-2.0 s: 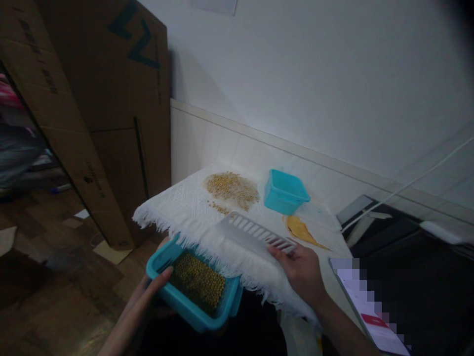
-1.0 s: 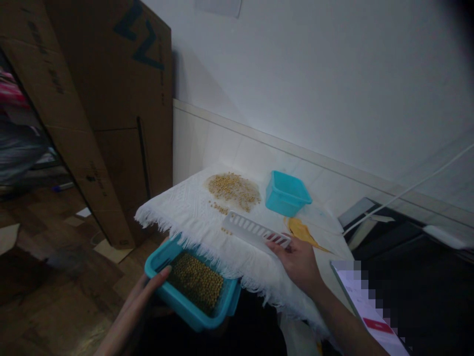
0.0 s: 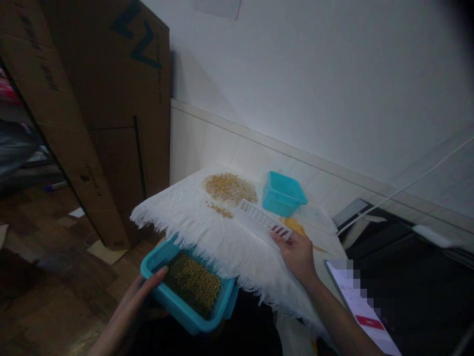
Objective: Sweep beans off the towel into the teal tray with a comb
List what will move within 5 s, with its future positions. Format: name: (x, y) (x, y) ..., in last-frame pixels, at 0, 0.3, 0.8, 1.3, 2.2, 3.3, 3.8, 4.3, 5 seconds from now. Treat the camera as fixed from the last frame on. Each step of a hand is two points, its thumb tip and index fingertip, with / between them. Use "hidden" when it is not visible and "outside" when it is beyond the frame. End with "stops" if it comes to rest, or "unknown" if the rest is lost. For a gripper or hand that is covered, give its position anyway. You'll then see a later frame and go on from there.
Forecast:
white slotted plastic comb: (262, 222) (258, 224) (257, 229) (246, 242) (253, 217) (249, 224) (238, 241) (247, 219) (240, 222)
right hand: (271, 230)/(269, 235) (268, 230)/(265, 233) (267, 240)/(262, 241) (258, 250)/(253, 251) (263, 224)/(260, 224) (257, 232)/(255, 234) (254, 248)/(250, 248) (252, 226)/(251, 226) (246, 229)/(244, 231)

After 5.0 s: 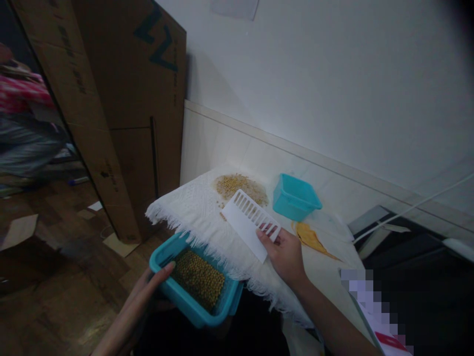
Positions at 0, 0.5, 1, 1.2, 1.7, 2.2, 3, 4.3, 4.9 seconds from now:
white slotted plastic comb: (251, 223) (250, 222) (239, 248) (248, 223) (242, 208) (241, 212) (244, 218) (243, 206) (240, 208)
teal tray with beans: (196, 278) (195, 278) (191, 274) (190, 275) (192, 275) (191, 275) (188, 273) (183, 270) (184, 270)
left hand: (176, 257)/(173, 257) (175, 258)/(173, 255) (171, 254)/(169, 253) (171, 255)/(170, 255) (170, 256)/(170, 255) (170, 256)/(170, 255) (167, 254)/(167, 254) (163, 250)/(164, 249) (164, 249)/(164, 249)
right hand: (257, 231)/(255, 233) (257, 233)/(254, 235) (254, 255)/(247, 253) (258, 234)/(254, 235) (247, 214)/(246, 217) (249, 219)/(246, 222) (251, 226)/(249, 231) (246, 211)/(246, 214) (244, 214)/(243, 218)

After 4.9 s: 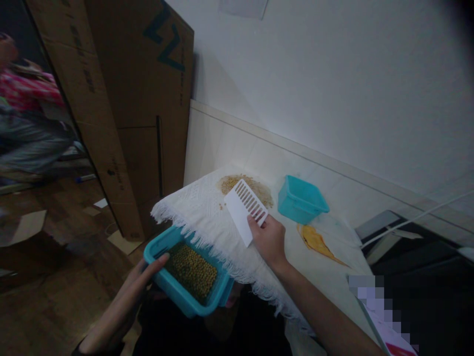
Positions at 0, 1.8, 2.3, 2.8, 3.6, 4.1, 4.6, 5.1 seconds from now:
white slotted plastic comb: (246, 210) (225, 208) (241, 206) (214, 234) (250, 206) (246, 206) (243, 211) (235, 235)
teal tray with beans: (189, 271) hidden hidden (187, 267) (189, 274) (190, 273) (193, 278) (194, 279)
right hand: (250, 216)/(249, 220) (235, 220)/(232, 222) (248, 213)/(246, 214) (230, 241)/(220, 238) (258, 214)/(257, 217) (254, 216)/(252, 219) (251, 218)/(249, 219) (250, 238)/(245, 236)

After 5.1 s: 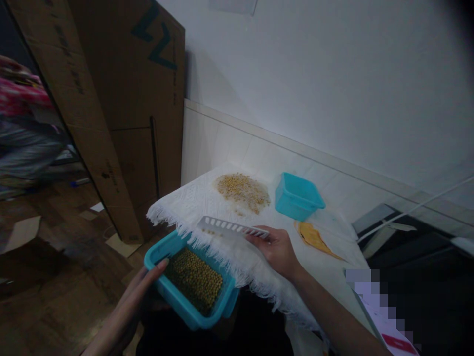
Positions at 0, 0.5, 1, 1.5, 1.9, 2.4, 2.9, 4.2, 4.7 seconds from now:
white slotted plastic comb: (231, 234) (260, 207) (256, 211) (254, 214) (251, 217) (246, 224) (240, 234) (274, 211) (273, 208)
teal tray with beans: (192, 280) (191, 280) (192, 280) (192, 280) (192, 280) (194, 279) (194, 280) (200, 284) (208, 293)
left hand: (169, 256)/(168, 256) (170, 256)/(167, 257) (169, 257)/(167, 257) (170, 256)/(169, 257) (170, 258)/(167, 257) (174, 258)/(172, 256) (173, 259)/(172, 257) (182, 264)/(176, 257) (190, 266)/(181, 255)
right hand: (246, 237)/(241, 235) (271, 214)/(269, 215) (266, 217)/(265, 220) (264, 220)/(262, 221) (261, 221)/(259, 222) (258, 232)/(254, 231) (254, 243)/(249, 243) (284, 216)/(283, 217) (282, 216)/(282, 215)

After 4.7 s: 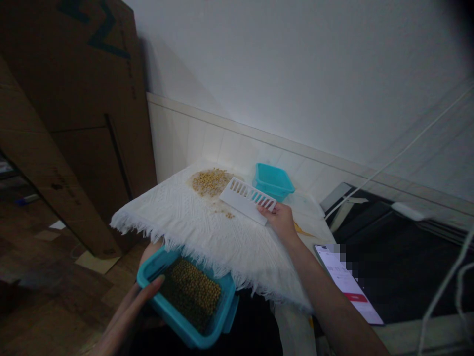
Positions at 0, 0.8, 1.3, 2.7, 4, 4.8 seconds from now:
white slotted plastic comb: (247, 200) (235, 202) (242, 197) (228, 207) (226, 216) (227, 215)
right hand: (255, 206)/(256, 205) (246, 205)/(246, 206) (250, 201)/(251, 201) (238, 211)/(238, 212) (237, 218)/(238, 216) (239, 220)/(239, 216)

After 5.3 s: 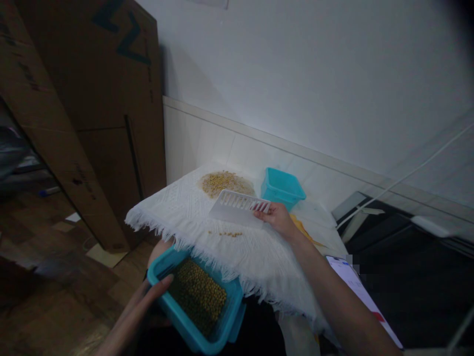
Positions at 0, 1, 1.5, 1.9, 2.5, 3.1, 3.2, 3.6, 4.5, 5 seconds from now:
white slotted plastic comb: (239, 209) (253, 225) (270, 227) (282, 244) (274, 245) (270, 247) (267, 247) (271, 246) (266, 229) (265, 237)
left hand: (172, 268)/(169, 268) (172, 269)/(170, 267) (172, 268)/(170, 265) (177, 271)/(178, 263) (178, 269)/(177, 260) (176, 268)/(177, 262) (176, 269)/(176, 260) (176, 270)/(177, 259) (176, 270)/(175, 261) (175, 270)/(174, 262)
right hand: (250, 214)/(250, 210) (261, 230)/(261, 228) (280, 232)/(280, 232) (292, 252)/(291, 255) (287, 254)/(285, 255) (281, 254)/(277, 255) (279, 255)/(275, 256) (283, 256)/(278, 255) (275, 236)/(275, 237) (276, 243)/(274, 242)

